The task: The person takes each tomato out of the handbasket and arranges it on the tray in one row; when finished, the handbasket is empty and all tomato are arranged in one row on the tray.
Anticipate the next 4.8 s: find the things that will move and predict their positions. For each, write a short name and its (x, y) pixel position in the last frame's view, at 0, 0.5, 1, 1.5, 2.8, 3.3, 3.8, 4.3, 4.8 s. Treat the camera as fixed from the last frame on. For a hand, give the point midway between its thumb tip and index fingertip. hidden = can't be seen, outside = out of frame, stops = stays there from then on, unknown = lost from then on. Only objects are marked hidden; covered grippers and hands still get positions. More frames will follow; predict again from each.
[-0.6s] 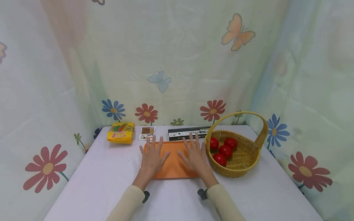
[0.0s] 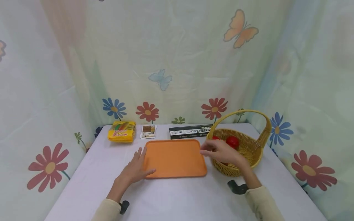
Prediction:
red tomato: (216, 139) (216, 139) (216, 141) (216, 141) (217, 144) (183, 160) (157, 158) (153, 154) (153, 155)
left hand: (159, 158) (155, 169) (156, 169) unknown
right hand: (207, 150) (223, 135) (220, 139) (221, 141) (224, 144) (188, 161) (162, 158) (157, 154) (159, 152)

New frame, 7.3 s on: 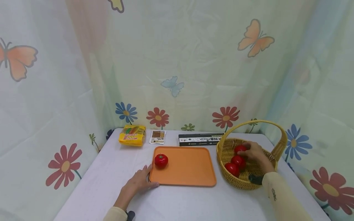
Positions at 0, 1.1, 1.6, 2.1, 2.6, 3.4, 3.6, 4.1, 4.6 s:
red tomato: (241, 150) (239, 155) (219, 168) (190, 163) (178, 164) (175, 161) stops
right hand: (250, 149) (244, 154) (222, 167) (195, 159) (185, 164) (182, 160) (181, 160) (182, 158) (192, 162)

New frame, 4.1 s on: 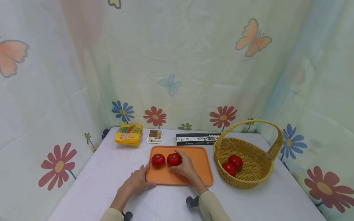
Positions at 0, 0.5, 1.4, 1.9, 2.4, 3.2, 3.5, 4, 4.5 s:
red tomato: (235, 162) (235, 162) (235, 162) (236, 162) (234, 160) (234, 158) (233, 156) (235, 151) (219, 162)
right hand: (180, 158) (190, 161) (236, 148) (239, 156) (238, 155) (241, 156) (240, 153) (241, 150) (226, 161)

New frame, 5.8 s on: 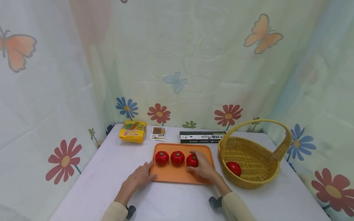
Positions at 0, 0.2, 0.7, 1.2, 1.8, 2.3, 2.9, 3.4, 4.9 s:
red tomato: (233, 168) (233, 168) (233, 168) (233, 168) (233, 168) (233, 168) (233, 168) (233, 168) (239, 153)
right hand: (196, 160) (195, 160) (195, 159) (197, 157) (239, 163) (242, 139) (252, 140) (254, 138) (252, 150)

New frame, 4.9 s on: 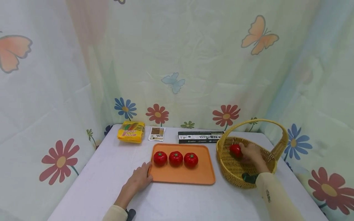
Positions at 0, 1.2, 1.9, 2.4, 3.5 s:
red tomato: (236, 151) (235, 149) (213, 161) (200, 150) (204, 158)
right hand: (249, 149) (242, 146) (215, 156) (208, 147) (211, 157)

